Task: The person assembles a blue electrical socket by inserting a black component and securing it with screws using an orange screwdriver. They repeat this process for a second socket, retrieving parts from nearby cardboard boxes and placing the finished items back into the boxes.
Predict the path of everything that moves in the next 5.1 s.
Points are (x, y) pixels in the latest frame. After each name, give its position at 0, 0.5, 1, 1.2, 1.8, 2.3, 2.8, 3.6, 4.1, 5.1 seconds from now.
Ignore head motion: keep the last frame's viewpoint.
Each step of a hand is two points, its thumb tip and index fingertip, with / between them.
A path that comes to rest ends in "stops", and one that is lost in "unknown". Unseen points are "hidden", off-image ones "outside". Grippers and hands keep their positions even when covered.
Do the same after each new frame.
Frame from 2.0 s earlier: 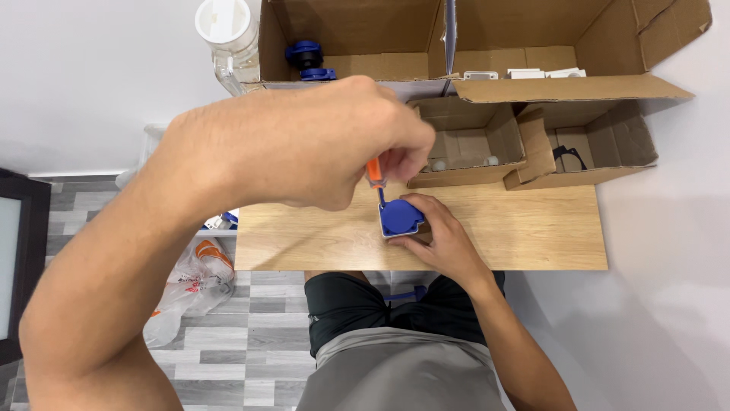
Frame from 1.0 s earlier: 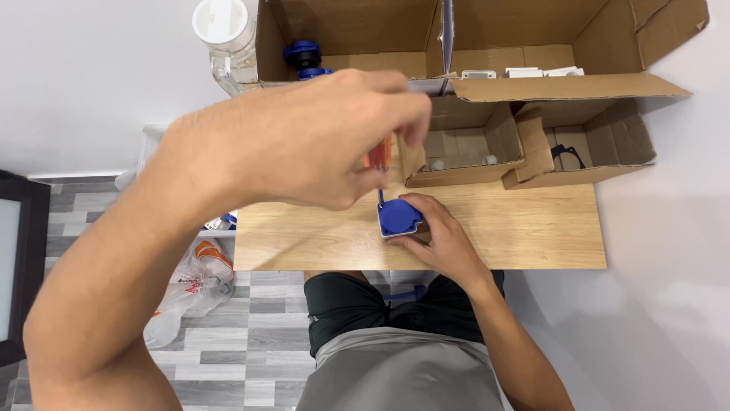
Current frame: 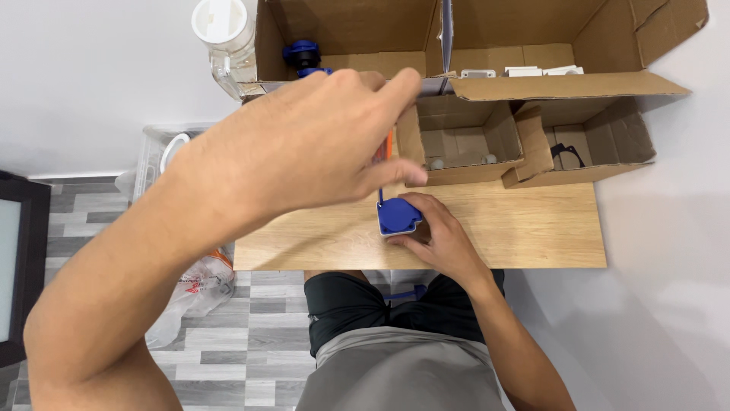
orange-handled screwdriver: (384, 152) (381, 179) (380, 191) (385, 173) (379, 189) (378, 178) (385, 177) (381, 185) (389, 146) (390, 142)
left hand: (429, 181)/(379, 122) (322, 161)/(380, 188) (391, 138)/(373, 143) (369, 153)/(380, 174) (409, 160)/(374, 131) (329, 172)/(381, 189) (373, 167)/(376, 183) (366, 151)/(376, 181) (407, 188)/(403, 146) (367, 112)/(420, 142)

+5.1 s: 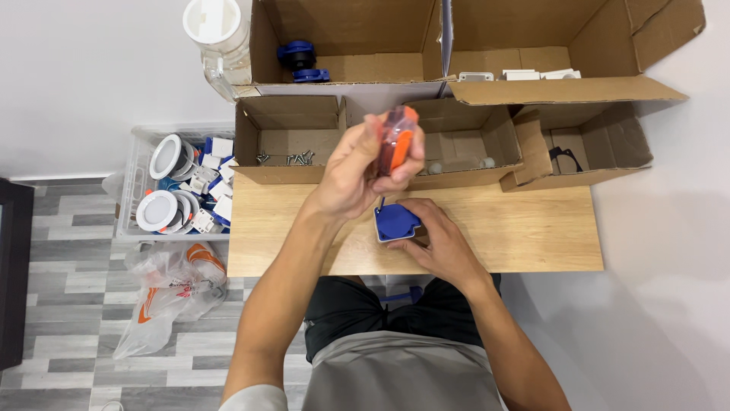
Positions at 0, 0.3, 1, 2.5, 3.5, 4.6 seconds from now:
orange-handled screwdriver: (394, 148) (252, 145) (191, 145) (191, 196) (320, 279) (332, 271)
small silver screw: hidden hidden hidden (315, 129) (431, 259) (451, 265)
left hand: (370, 118)/(424, 148) (198, 151)/(270, 120) (193, 151)/(123, 146) (181, 208)/(99, 227) (304, 293)/(253, 279) (312, 280)/(264, 264)
right hand: (389, 244)/(397, 202) (387, 246)/(398, 206) (394, 248)/(397, 209) (382, 250)/(392, 200) (438, 259)/(436, 258) (448, 268)/(459, 268)

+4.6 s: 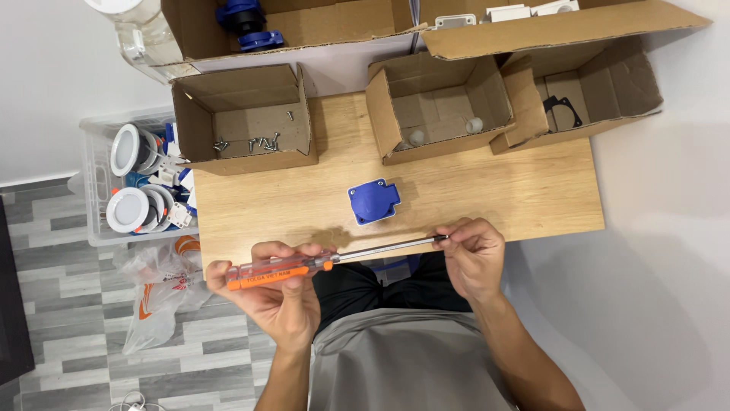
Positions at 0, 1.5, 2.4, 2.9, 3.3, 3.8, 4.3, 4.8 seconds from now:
orange-handled screwdriver: (314, 265) (501, 175) (417, 162) (404, 171) (416, 177) (427, 166) (418, 167) (423, 171)
blue socket with white base: (373, 202) (379, 215) stops
small silver screw: (446, 236) (416, 229) (402, 221) (401, 222) (402, 226) (406, 224) stops
left hand: (292, 279)/(235, 267) (409, 244)/(372, 197) (416, 242)/(393, 203) (415, 239)/(397, 192) (415, 244)/(394, 204) stops
right hand: (443, 240)/(454, 239) (465, 192)/(572, 122) (395, 192)/(411, 103) (338, 191)/(354, 125) (433, 189)/(364, 138) (361, 167)/(373, 114) (404, 186)/(346, 106) (375, 183)/(390, 153)

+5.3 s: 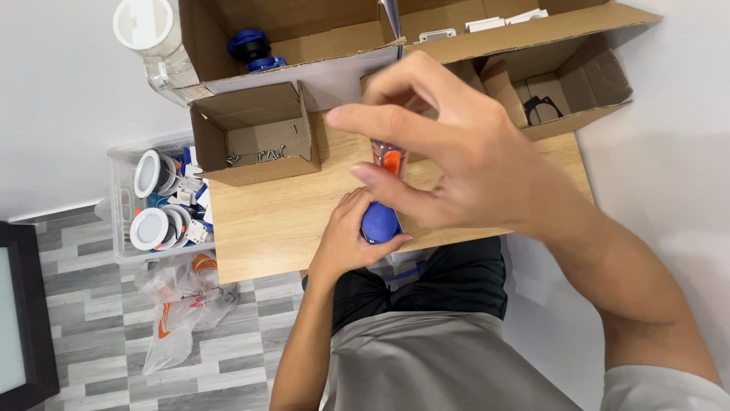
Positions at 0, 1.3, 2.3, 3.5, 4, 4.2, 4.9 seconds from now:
orange-handled screwdriver: (390, 161) (391, 175) (402, 182) (398, 179) (386, 165) (383, 168) (492, 188)
left hand: (411, 237)/(390, 201) (411, 239)/(389, 202) (412, 238)/(388, 205) (412, 238)/(390, 203) (411, 234)/(392, 210) (411, 230)/(386, 201) (402, 212)/(372, 190)
right hand: (359, 159)/(338, 119) (403, 170)/(350, 158) (416, 177)/(356, 172) (411, 185)/(358, 162) (361, 196)/(356, 138) (349, 190)/(365, 135) (561, 211)/(532, 169)

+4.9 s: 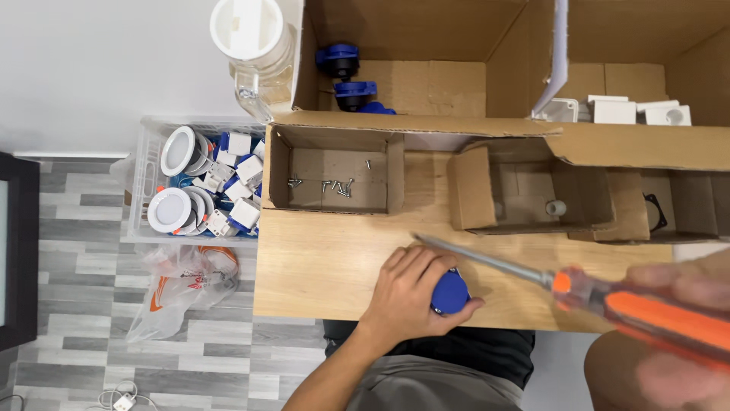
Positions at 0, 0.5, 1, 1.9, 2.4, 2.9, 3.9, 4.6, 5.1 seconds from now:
orange-handled screwdriver: (587, 293) (430, 177) (456, 211) (592, 357) (589, 362) (590, 363) outside (648, 378) (602, 345)
blue socket with white base: (449, 292) (448, 291) (447, 298) (443, 298) (443, 298) (443, 298) (443, 298) (454, 311) (458, 313)
small silver screw: (368, 164) (368, 164) (364, 165) (411, 276) (411, 281) (407, 286) (432, 315) (480, 300) (475, 296)
left hand: (486, 301)/(454, 265) (481, 310)/(450, 265) (481, 332)/(454, 272) (431, 315)/(422, 301) (422, 311)/(422, 308) (413, 312)/(414, 314) (456, 352)/(447, 352) (481, 329)/(456, 289) (496, 341)/(480, 296)
right hand: (668, 347)/(656, 299) (426, 189)/(452, 174) (436, 211)/(484, 200) (632, 386)/(705, 383) (620, 392)/(704, 399) (620, 391)/(709, 393) outside (625, 373)/outside (561, 354)/(629, 313)

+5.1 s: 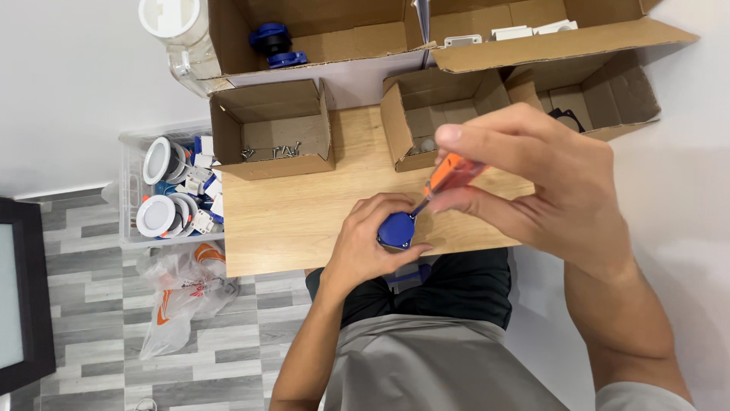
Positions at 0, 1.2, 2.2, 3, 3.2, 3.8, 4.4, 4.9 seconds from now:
orange-handled screwdriver: (447, 177) (450, 178) (445, 186) (457, 180) (443, 175) (452, 187) (447, 202) (455, 201)
right hand: (430, 201)/(447, 136) (461, 193)/(413, 136) (399, 201)/(420, 146) (410, 181)/(443, 136) (435, 194)/(428, 125) (427, 195)/(437, 154) (405, 212)/(430, 163) (441, 221)/(438, 171)

